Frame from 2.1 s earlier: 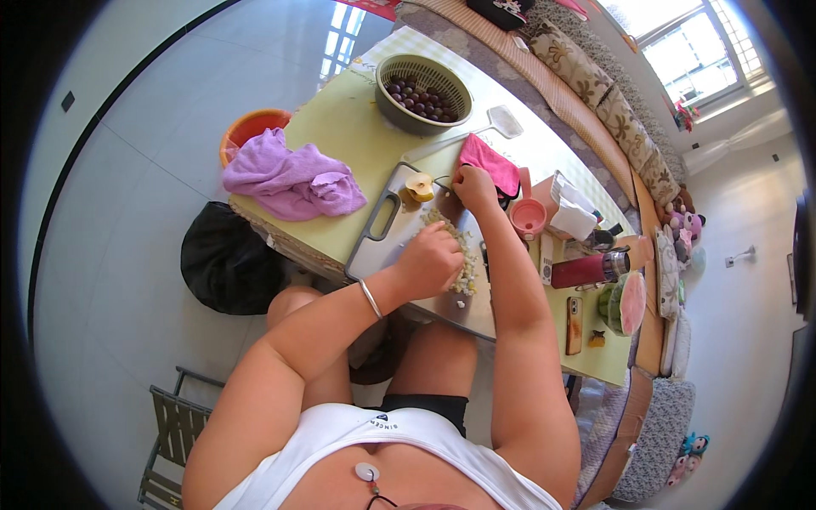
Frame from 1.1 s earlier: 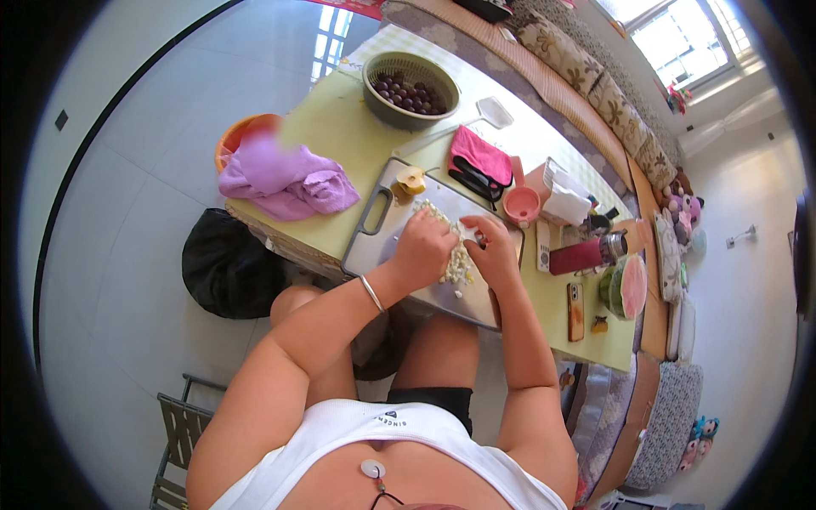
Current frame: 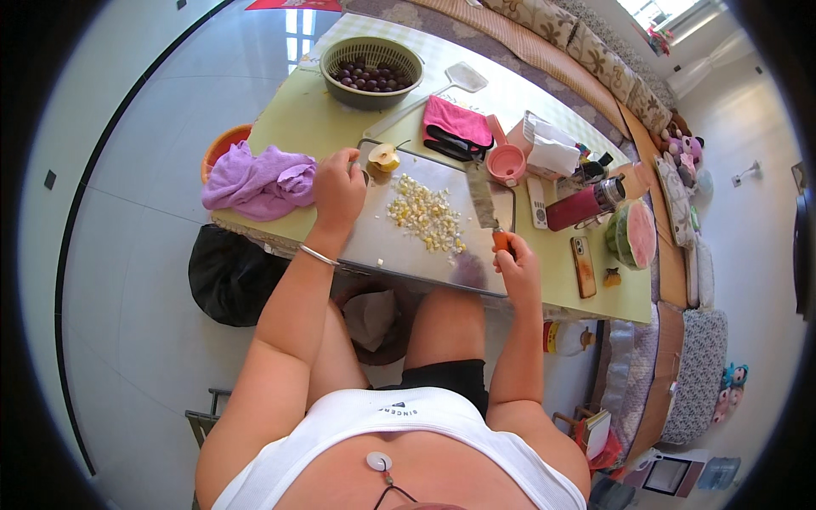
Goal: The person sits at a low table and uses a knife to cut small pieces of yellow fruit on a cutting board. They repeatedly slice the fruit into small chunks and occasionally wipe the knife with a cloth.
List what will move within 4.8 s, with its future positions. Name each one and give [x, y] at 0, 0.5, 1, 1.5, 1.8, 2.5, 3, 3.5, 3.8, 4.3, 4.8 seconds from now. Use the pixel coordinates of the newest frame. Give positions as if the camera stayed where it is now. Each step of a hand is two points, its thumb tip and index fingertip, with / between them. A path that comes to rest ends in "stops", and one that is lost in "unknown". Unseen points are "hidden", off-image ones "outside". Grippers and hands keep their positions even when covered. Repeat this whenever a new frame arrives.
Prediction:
knife with orange handle: [488, 213] [442, 191] [449, 198] [489, 223] [490, 233] [432, 247] [431, 233] [416, 250] [445, 253] [470, 211] [459, 223]
left hand: [358, 166]/[358, 159] [384, 199]/[388, 193] [388, 204]/[398, 190] [402, 202]/[416, 189] [406, 198]/[411, 189] [364, 161]/[367, 154] [360, 159]/[364, 153] [354, 157]/[357, 150] [360, 159]/[364, 154] [373, 164]/[378, 159] [383, 169]/[387, 164]
right hand: [499, 254]/[495, 238] [468, 216]/[469, 202] [477, 224]/[477, 208] [505, 253]/[507, 240] [497, 267]/[498, 259] [462, 286]/[459, 271] [458, 269]/[453, 257] [447, 282]/[443, 271] [481, 285]/[477, 268] [490, 253]/[489, 232] [463, 275]/[472, 243]

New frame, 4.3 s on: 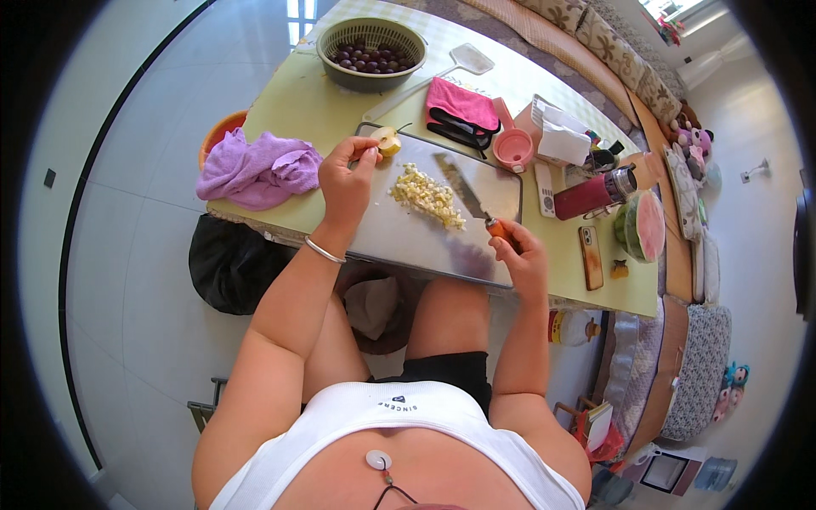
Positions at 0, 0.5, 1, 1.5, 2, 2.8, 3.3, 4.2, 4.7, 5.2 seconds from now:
knife with orange handle: [472, 201] [460, 214] [443, 212] [434, 209] [429, 203] [440, 212] [445, 208] [454, 214] [456, 213] [447, 210]
left hand: [371, 149]/[376, 144] [381, 154]/[386, 149] [384, 157]/[389, 151] [385, 157]/[390, 151] [384, 157]/[389, 151] [388, 166]/[385, 163] [396, 179]/[394, 173] [400, 179]/[399, 173] [404, 183]/[401, 177] [405, 184]/[401, 177]
right hand: [495, 242]/[493, 220] [466, 265]/[476, 231] [450, 257]/[459, 226] [444, 253]/[453, 221] [440, 255]/[448, 221] [451, 259]/[458, 230] [453, 259]/[463, 229] [465, 255]/[473, 227] [465, 256]/[474, 228] [454, 256]/[462, 228]

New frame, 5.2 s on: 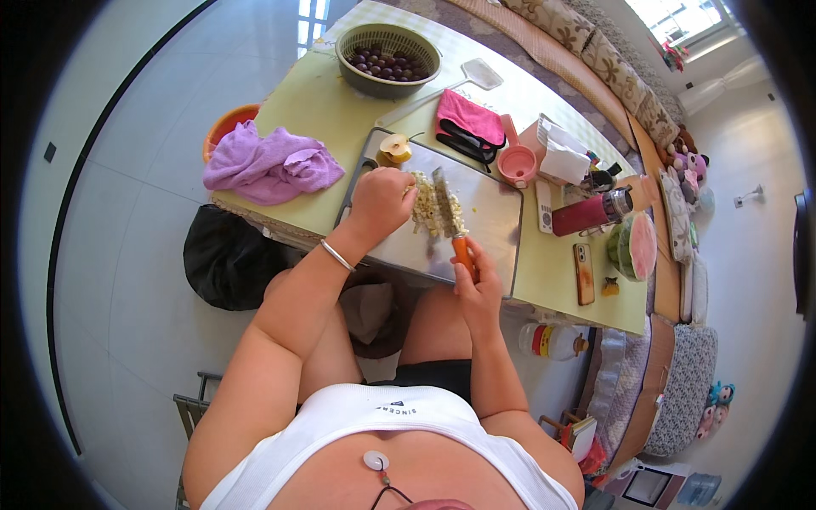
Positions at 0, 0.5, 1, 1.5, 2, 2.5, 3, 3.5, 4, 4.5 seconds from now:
knife with orange handle: [451, 219] [465, 220] [472, 222] [486, 224] [472, 219] [454, 225] [453, 221] [443, 224] [443, 223] [436, 225]
left hand: [413, 192]/[409, 184] [415, 194]/[411, 187] [416, 194]/[411, 188] [417, 195]/[414, 189] [414, 193]/[411, 185] [414, 192]/[412, 184] [412, 182]/[410, 177] [406, 173]/[404, 172] stops
right hand: [456, 265]/[465, 239] [469, 266]/[479, 241] [472, 267]/[483, 243] [486, 266]/[495, 244] [477, 267]/[487, 240] [466, 267]/[475, 242] [463, 268]/[472, 241] [454, 268]/[461, 243] [455, 268]/[462, 243] [449, 272]/[455, 245]

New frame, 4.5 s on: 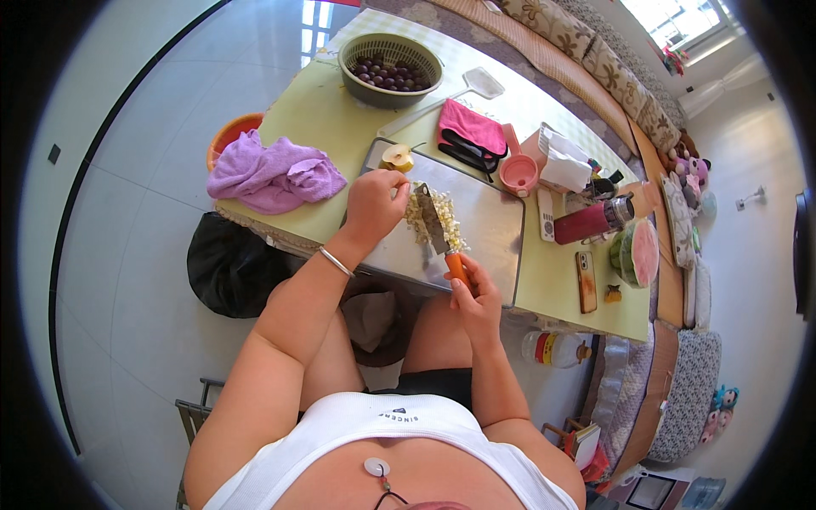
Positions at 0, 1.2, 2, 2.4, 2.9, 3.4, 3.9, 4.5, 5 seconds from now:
knife with orange handle: [439, 235] [448, 235] [460, 231] [465, 230] [460, 230] [447, 233] stops
right hand: [452, 281]/[458, 255] [460, 278]/[466, 254] [469, 275]/[476, 252] [470, 275]/[475, 253] [466, 276]/[474, 252] [458, 278]/[465, 253] stops

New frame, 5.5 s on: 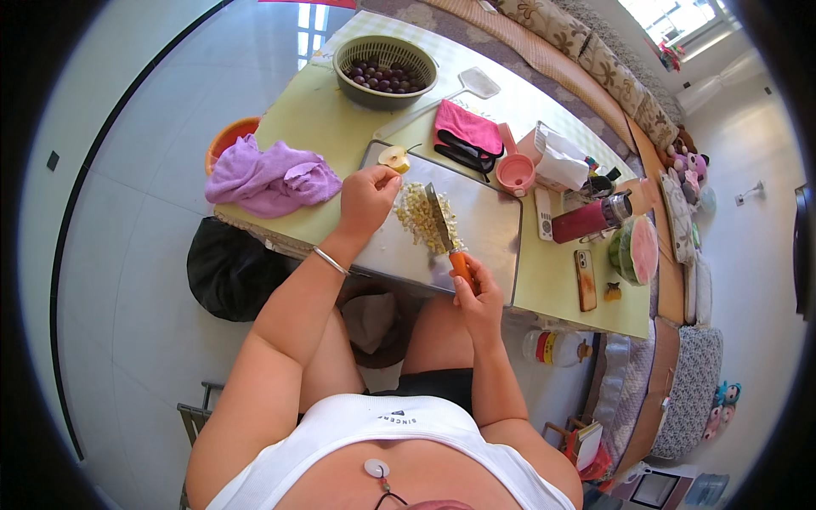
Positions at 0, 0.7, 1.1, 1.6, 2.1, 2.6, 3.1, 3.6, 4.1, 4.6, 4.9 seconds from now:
knife with orange handle: [445, 235] [456, 233] [452, 235] [474, 228] [462, 234] [465, 231] [507, 240] [478, 231] [474, 231] [482, 227] [475, 226]
left hand: [399, 179]/[397, 180] [402, 182]/[400, 183] [402, 182]/[400, 182] [402, 183]/[401, 183] [403, 184]/[401, 184] [407, 188]/[402, 189] [405, 190]/[400, 191] [401, 183]/[397, 181] [414, 202]/[426, 180] [435, 233]/[452, 218] [440, 233]/[456, 215]
right hand: [460, 278]/[466, 255] [465, 279]/[471, 255] [465, 278]/[471, 255] [480, 271]/[487, 248] [472, 275]/[477, 253] [475, 275]/[480, 253] [503, 278]/[512, 258] [482, 274]/[490, 251] [491, 277]/[489, 255] stops

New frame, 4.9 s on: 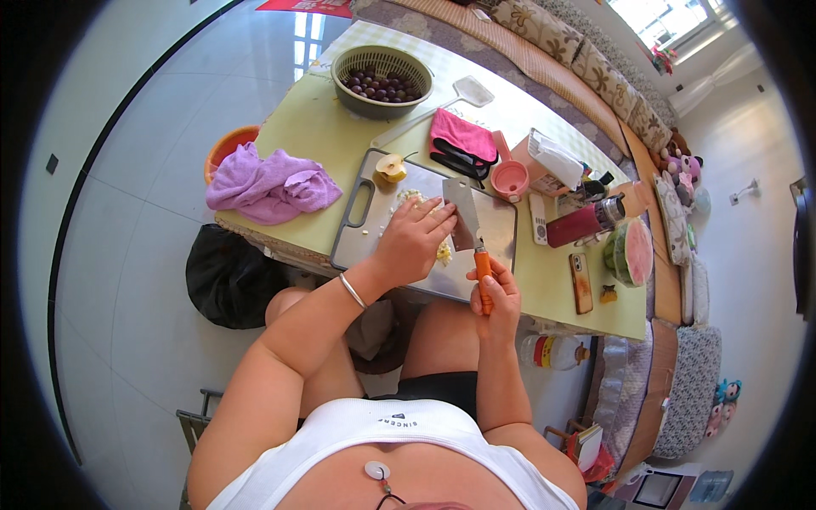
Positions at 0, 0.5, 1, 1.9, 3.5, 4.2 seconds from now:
knife with orange handle: [471, 231] [483, 230] [396, 264] [465, 224] [452, 232] [435, 236]
left hand: [437, 238]/[451, 220] [428, 223]/[433, 213] [371, 174]/[371, 168] [383, 178]/[384, 174] [393, 185]/[394, 181] [393, 184]/[394, 180]
right hand: [488, 277]/[486, 255] [492, 275]/[493, 254] [427, 300]/[423, 277] [475, 266]/[477, 246] [465, 274]/[468, 254] [451, 277]/[454, 256]

